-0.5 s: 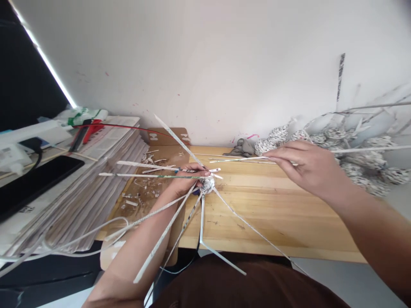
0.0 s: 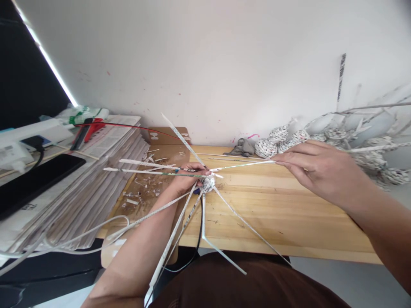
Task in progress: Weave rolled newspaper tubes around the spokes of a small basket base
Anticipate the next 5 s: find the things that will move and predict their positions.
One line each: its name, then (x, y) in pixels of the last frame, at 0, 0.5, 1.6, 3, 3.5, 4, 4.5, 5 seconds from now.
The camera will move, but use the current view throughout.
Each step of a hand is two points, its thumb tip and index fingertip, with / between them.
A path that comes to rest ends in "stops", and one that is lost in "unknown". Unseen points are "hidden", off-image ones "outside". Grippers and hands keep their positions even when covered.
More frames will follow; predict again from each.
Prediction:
woven newspaper basket base with spokes: (208, 182) (208, 184) (211, 187) (214, 190) stops
green-printed newspaper tube: (308, 157) (309, 156) (308, 174) (314, 188) (314, 195) (322, 194) (318, 198) (324, 187)
left hand: (213, 173)/(210, 173) (213, 175)/(210, 175) (219, 178)/(215, 179) (221, 182)/(217, 182) (220, 181)/(218, 182) (221, 183)/(218, 184) (219, 182)/(218, 184) (220, 186)/(220, 178)
right hand: (288, 161)/(270, 163) (283, 165)/(271, 167) (242, 177)/(245, 182) (225, 179)/(224, 180) (230, 179)/(228, 183) (226, 179)/(225, 180) (229, 181)/(224, 183) (225, 180)/(224, 185)

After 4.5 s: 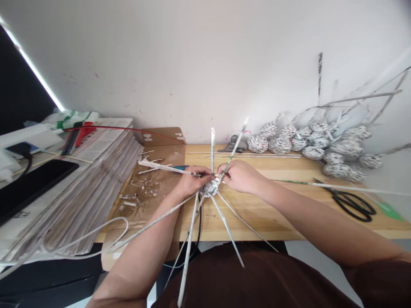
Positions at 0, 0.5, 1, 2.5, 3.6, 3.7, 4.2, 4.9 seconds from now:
woven newspaper basket base with spokes: (211, 187) (212, 187) (208, 183) (201, 184) (191, 181) (192, 178) stops
green-printed newspaper tube: (302, 183) (305, 172) (301, 150) (218, 72) (104, 73) (153, 68) (214, 76) (243, 82)
blue hot glue gun: (181, 169) (181, 169) (181, 169) (181, 169) (216, 160) (228, 158) (241, 176) (236, 178)
left hand: (215, 178)/(214, 179) (216, 181)/(215, 174) (213, 173)/(210, 171) (204, 174)/(204, 174) (191, 170)/(192, 170) (192, 168)/(194, 168) (195, 167)/(194, 167) (197, 169)/(197, 168)
right hand: (224, 176)/(220, 179) (220, 176)/(220, 180) (217, 170)/(216, 171) (219, 178)/(215, 172) (209, 174)/(213, 170) (221, 171)/(227, 167) (239, 191)/(235, 196) (233, 193)/(231, 193)

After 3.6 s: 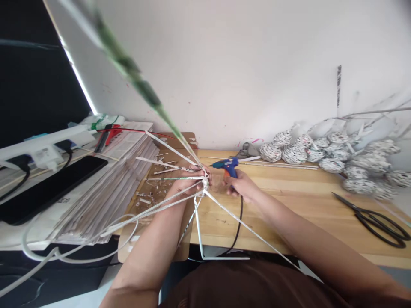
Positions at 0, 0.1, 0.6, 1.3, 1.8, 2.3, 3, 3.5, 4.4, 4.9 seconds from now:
woven newspaper basket base with spokes: (205, 184) (206, 181) (206, 180) (207, 182) (208, 184) (209, 185) (209, 186) (208, 180) (213, 197) (211, 203)
green-printed newspaper tube: (141, 86) (180, 81) (233, 87) (261, 94) (291, 111) (300, 122) (299, 122) (263, 86) (277, 90) (281, 122)
blue hot glue gun: (229, 165) (243, 164) (259, 181) (253, 183) (249, 187) (250, 191) (252, 184) (264, 179) (221, 174) (189, 171)
left hand: (206, 173)/(206, 173) (207, 172)/(208, 172) (209, 171)/(208, 171) (210, 173)/(210, 172) (213, 173)/(210, 171) (214, 174)/(211, 172) (215, 175)/(212, 172) (212, 172)/(209, 170) (217, 186)/(219, 186) (217, 191)/(219, 189)
right hand: (221, 179)/(225, 176) (233, 177)/(239, 173) (254, 197)/(249, 202) (247, 199)/(245, 199) (245, 203)/(250, 207) (246, 203)/(250, 207) (249, 198)/(252, 208) (261, 190)/(250, 193) (220, 170)/(216, 179) (203, 174)/(194, 176)

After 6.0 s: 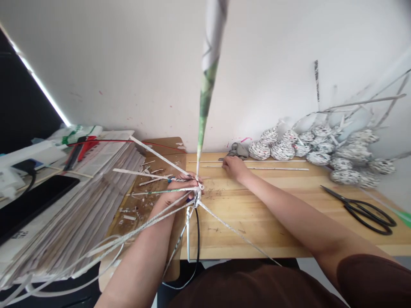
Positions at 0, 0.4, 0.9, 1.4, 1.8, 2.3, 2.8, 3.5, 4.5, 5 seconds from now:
woven newspaper basket base with spokes: (196, 195) (198, 189) (198, 187) (199, 186) (201, 187) (203, 189) stops
green-printed newspaper tube: (207, 86) (237, 94) (268, 96) (276, 101) (281, 112) (284, 131) (286, 139) (287, 142) (272, 125) (270, 119)
white newspaper tube: (260, 169) (294, 168) (298, 173) (297, 174) (299, 177) (296, 182) (297, 186) (277, 188) (268, 190) (268, 190)
left hand: (199, 183)/(200, 183) (199, 176)/(199, 175) (200, 174)/(199, 175) (202, 175)/(200, 176) (204, 174)/(202, 175) (207, 177)/(205, 177) (209, 178)/(206, 179) (209, 180)/(206, 179) stops
right hand: (224, 165)/(223, 166) (233, 166)/(230, 167) (245, 176)/(240, 175) (245, 178)/(240, 178) (241, 178)/(239, 179) (234, 180)/(236, 185) (230, 180)/(231, 184) (225, 180)/(224, 182) (212, 180)/(215, 186) (213, 181)/(217, 185)

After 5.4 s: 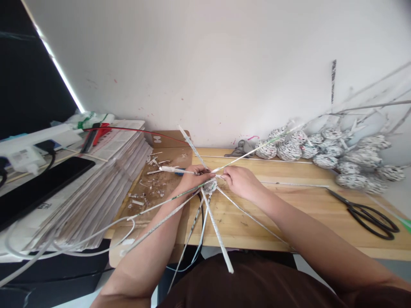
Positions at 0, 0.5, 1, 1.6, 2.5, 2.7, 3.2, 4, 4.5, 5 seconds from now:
woven newspaper basket base with spokes: (210, 185) (212, 184) (207, 171) (220, 167) (241, 182) (240, 176) (237, 181) (237, 179) (238, 180) (237, 183)
green-printed newspaper tube: (289, 131) (288, 115) (229, 80) (217, 62) (300, 101) (302, 101) (298, 121) (304, 129) (301, 129) (299, 123)
white newspaper tube: (276, 183) (269, 177) (254, 151) (262, 143) (322, 154) (312, 140) (303, 147) (290, 141) (288, 141) (281, 143)
left hand: (218, 175)/(214, 175) (218, 174)/(214, 173) (207, 161)/(204, 162) (220, 159)/(214, 162) (244, 171)/(237, 169) (241, 164)/(235, 165) (237, 169)/(234, 172) (235, 168)/(231, 172) (238, 172)/(232, 172) (240, 180)/(234, 173)
right hand: (224, 174)/(225, 179) (219, 173)/(217, 175) (219, 191)/(215, 191) (256, 162)/(235, 169) (241, 170)/(243, 174) (241, 162)/(242, 168) (236, 168)/(238, 169) (239, 167)/(238, 170) (239, 166)/(238, 170) (236, 170)/(236, 172)

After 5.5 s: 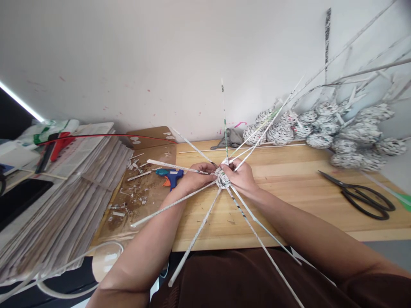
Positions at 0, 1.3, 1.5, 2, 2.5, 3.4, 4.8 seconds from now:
green-printed newspaper tube: (283, 107) (284, 105) (278, 98) (277, 96) (276, 95) (280, 99) (287, 139)
white newspaper tube: (266, 129) (260, 132) (275, 135) (252, 126) (249, 124) (257, 128) (298, 144)
left hand: (220, 178)/(218, 172) (221, 170)/(216, 175) (217, 167)/(213, 169) (218, 167)/(215, 167) (218, 167)/(215, 166) stops

